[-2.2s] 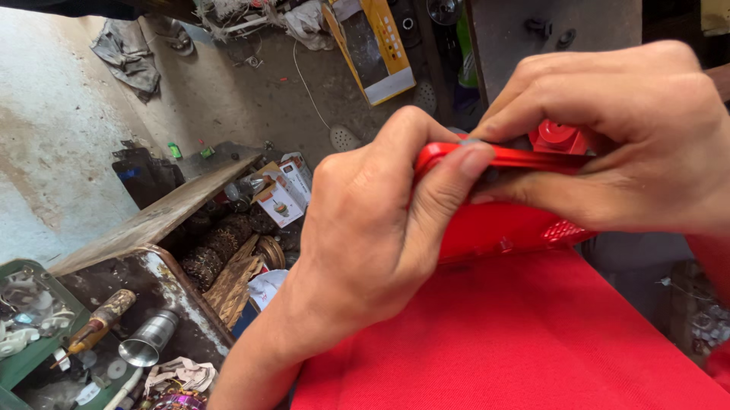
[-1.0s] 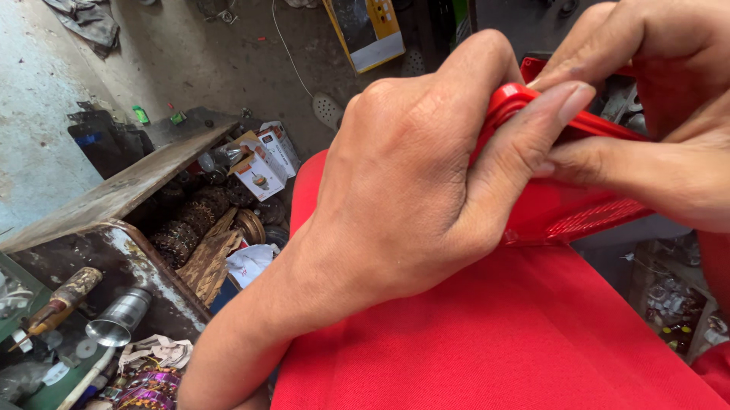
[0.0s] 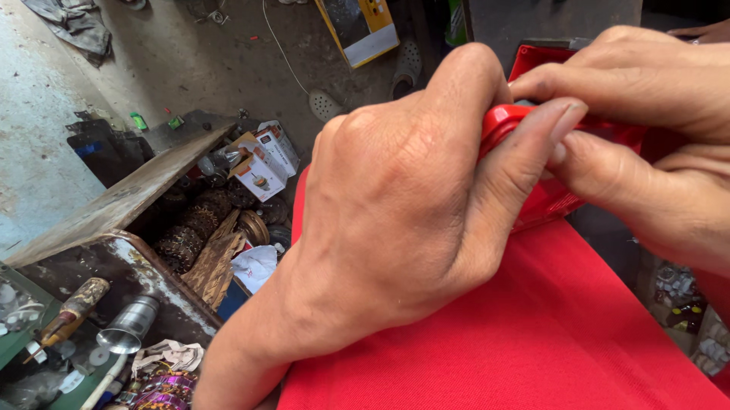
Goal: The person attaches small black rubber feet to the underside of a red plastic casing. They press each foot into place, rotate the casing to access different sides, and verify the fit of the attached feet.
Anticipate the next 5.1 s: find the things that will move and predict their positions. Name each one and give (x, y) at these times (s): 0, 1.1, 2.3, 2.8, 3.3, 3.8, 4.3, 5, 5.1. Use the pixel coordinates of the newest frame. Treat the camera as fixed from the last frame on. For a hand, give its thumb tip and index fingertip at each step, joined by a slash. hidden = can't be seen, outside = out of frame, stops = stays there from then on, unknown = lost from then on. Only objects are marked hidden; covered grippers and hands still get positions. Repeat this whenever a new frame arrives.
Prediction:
red plastic casing base plate: (550, 177) (532, 164) (543, 147) (535, 154) (530, 147) (542, 166) (549, 165) (571, 98) (565, 100)
black rubber foot: (525, 104) (525, 128) (536, 113) (525, 122) (514, 130) (514, 147) (515, 145) (470, 111) (462, 110)
left hand: (556, 138)/(475, 152) (572, 157)/(471, 171) (583, 135)/(483, 164) (555, 112)/(468, 146) (555, 167)/(483, 179) (541, 162)/(475, 185) (545, 168)/(473, 189) (462, 134)/(463, 114) (460, 140)/(467, 106)
right hand: (533, 142)/(515, 83) (525, 171)/(521, 101) (523, 150)/(534, 77) (528, 135)/(526, 79) (537, 160)/(532, 99) (523, 186)/(523, 129) (556, 195)/(515, 105) (492, 188)/(533, 130) (477, 190)/(522, 130)

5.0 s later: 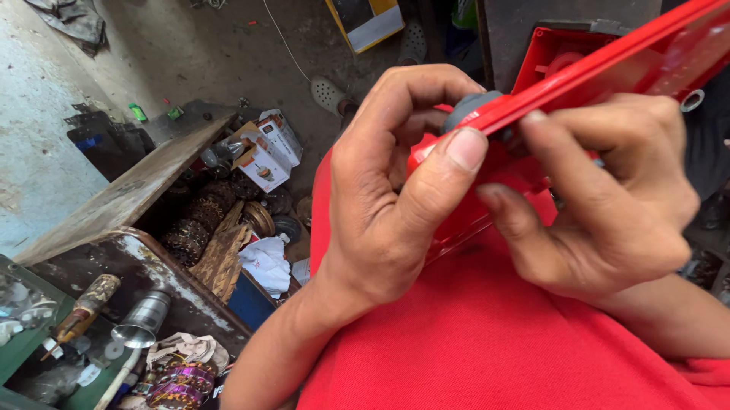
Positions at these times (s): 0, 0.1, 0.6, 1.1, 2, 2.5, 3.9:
red plastic casing base plate: (576, 97) (570, 99) (586, 103) (594, 112) (596, 114) (606, 119) (615, 116)
black rubber foot: (473, 110) (466, 110) (481, 128) (483, 133) (488, 162) (482, 153) (504, 159)
left hand: (466, 139)/(466, 115) (465, 143)/(471, 107) (490, 142)/(474, 150) (501, 145)/(487, 141) (516, 175)/(487, 149) (508, 179)/(502, 150) (554, 181)/(531, 146)
right hand: (496, 185)/(537, 128) (481, 187)/(526, 128) (499, 164)/(537, 136) (488, 179)/(513, 165) (491, 203)/(539, 170) (483, 199)/(517, 173) (485, 203)/(542, 189)

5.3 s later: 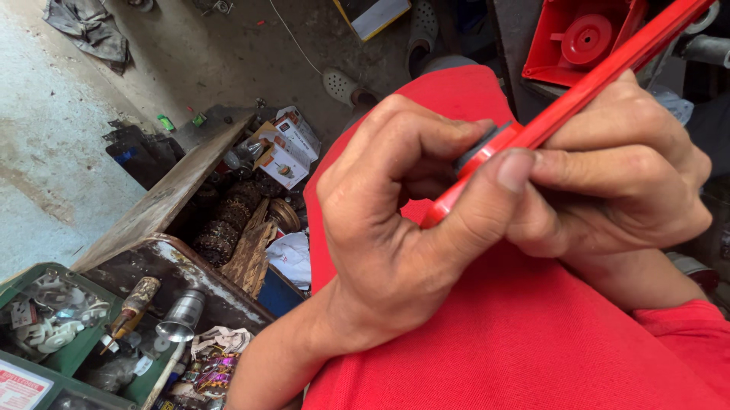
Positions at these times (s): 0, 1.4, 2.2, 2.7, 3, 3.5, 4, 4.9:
red plastic casing base plate: (576, 100) (550, 95) (561, 153) (552, 158) (557, 169) (561, 173) (567, 151) (464, 103)
black rubber foot: (479, 146) (480, 130) (490, 71) (508, 101) (517, 113) (514, 116) (525, 131) (541, 257)
left hand: (517, 163)/(475, 152) (523, 170)/(470, 135) (399, 50)/(481, 73) (545, 176)/(503, 100) (536, 158)/(515, 96) (509, 180)/(514, 102) (516, 187)/(506, 143) (496, 304)/(492, 285)
right hand: (494, 183)/(538, 156) (507, 168)/(554, 106) (555, 105)/(576, 46) (540, 112)/(540, 68) (546, 131)/(542, 86) (553, 131)/(554, 93) (550, 213)/(568, 116) (546, 259)/(549, 244)

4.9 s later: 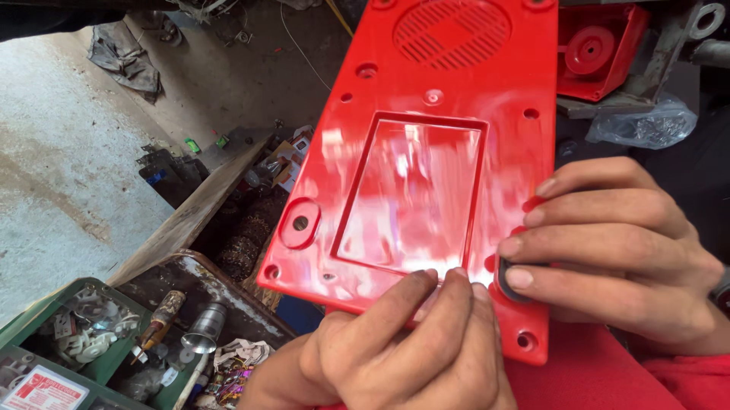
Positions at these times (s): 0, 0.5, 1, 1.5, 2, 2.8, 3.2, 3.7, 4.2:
red plastic casing base plate: (431, 137) (416, 188) (426, 128) (417, 139) (414, 118) (481, 170) (515, 167) (506, 135) (442, 95)
black rubber foot: (516, 280) (520, 296) (525, 316) (506, 311) (496, 308) (345, 188) (355, 158) (332, 116) (300, 87)
left hand: (461, 329)/(458, 310) (463, 287)/(468, 301) (438, 363)/(452, 330) (445, 345)/(449, 334) (451, 324)/(450, 335) (330, 218)/(282, 211) (382, 212)/(372, 160) (288, 108)/(317, 104) (280, 88)/(271, 66)
right hand: (522, 282)/(521, 267) (492, 266)/(494, 245) (526, 298)/(532, 273) (515, 312)/(518, 268) (509, 308)/(497, 275) (525, 147)/(538, 108) (547, 136)/(547, 93) (642, 67)/outside (554, 83)/(539, 63)

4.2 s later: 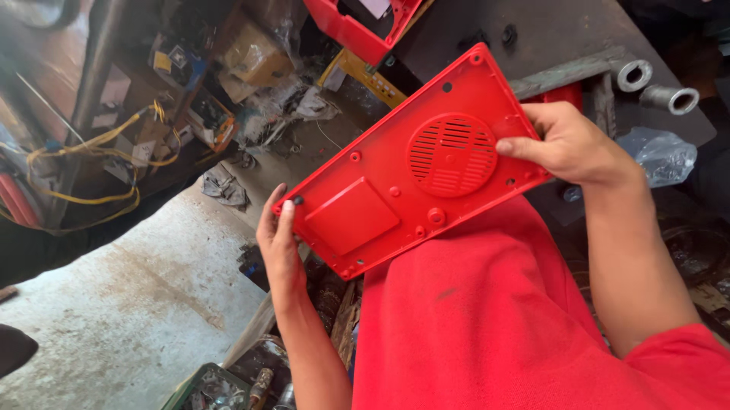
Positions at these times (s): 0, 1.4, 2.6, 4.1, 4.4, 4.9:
red plastic casing base plate: (411, 177) (331, 160) (240, 107) (259, 282) (265, 280) (271, 285)
black rubber foot: (298, 200) (251, 222) (208, 229) (321, 196) (322, 189) (333, 198)
black rubber foot: hidden hidden (358, 245) hidden (426, 304) (426, 295)
left hand: (288, 201)/(284, 184) (267, 245)/(279, 228) (267, 228)/(252, 205) (153, 231)/(185, 237) (100, 240)/(168, 264) (94, 259)/(172, 290)
right hand: (504, 148)/(491, 131) (504, 45)/(506, 24) (354, 228)/(365, 208) (408, 308)/(396, 286) (412, 286)/(416, 270) (410, 280)/(421, 266)

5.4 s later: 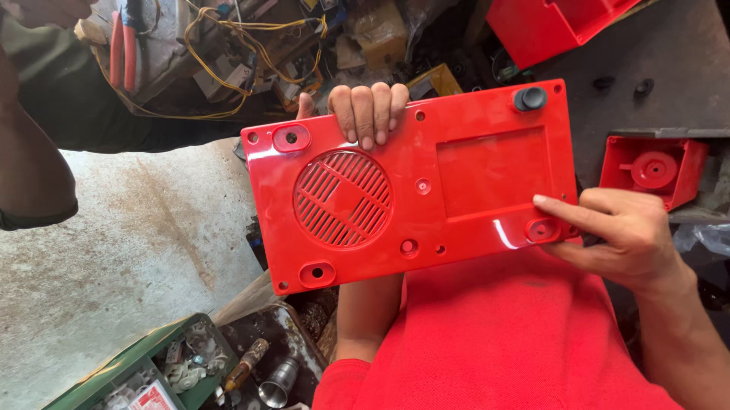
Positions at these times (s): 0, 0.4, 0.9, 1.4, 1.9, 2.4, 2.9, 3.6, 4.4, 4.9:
red plastic casing base plate: (416, 188) (413, 195) (494, 149) (495, 169) (458, 191) (464, 197) (493, 195) (537, 210) (559, 212) (513, 245)
black rubber foot: (529, 99) (500, 120) (521, 128) (545, 138) (570, 148) hidden hidden hidden (574, 170) (548, 182)
black rubber foot: (592, 238) (608, 237) (668, 162) (569, 145) (521, 228) (556, 180) (558, 187) (601, 205) (622, 216) hidden
left hand: (300, 83)/(343, 140) (309, 113)/(343, 140) (355, 153)/(329, 134) (497, 172)/(490, 158) (494, 126)/(496, 123) (502, 189)/(524, 156) (564, 193)/(567, 158) (579, 212)/(561, 186) (564, 232)/(538, 209) (600, 238)/(580, 236)
right hand: (543, 231)/(538, 193) (562, 239)/(564, 194) (591, 174)/(630, 166) (517, 168)/(559, 145) (541, 246)/(502, 233) (560, 186)/(568, 154) (568, 189)/(585, 158) (600, 223)/(661, 150) (624, 237)/(639, 151) (625, 233)/(636, 186)

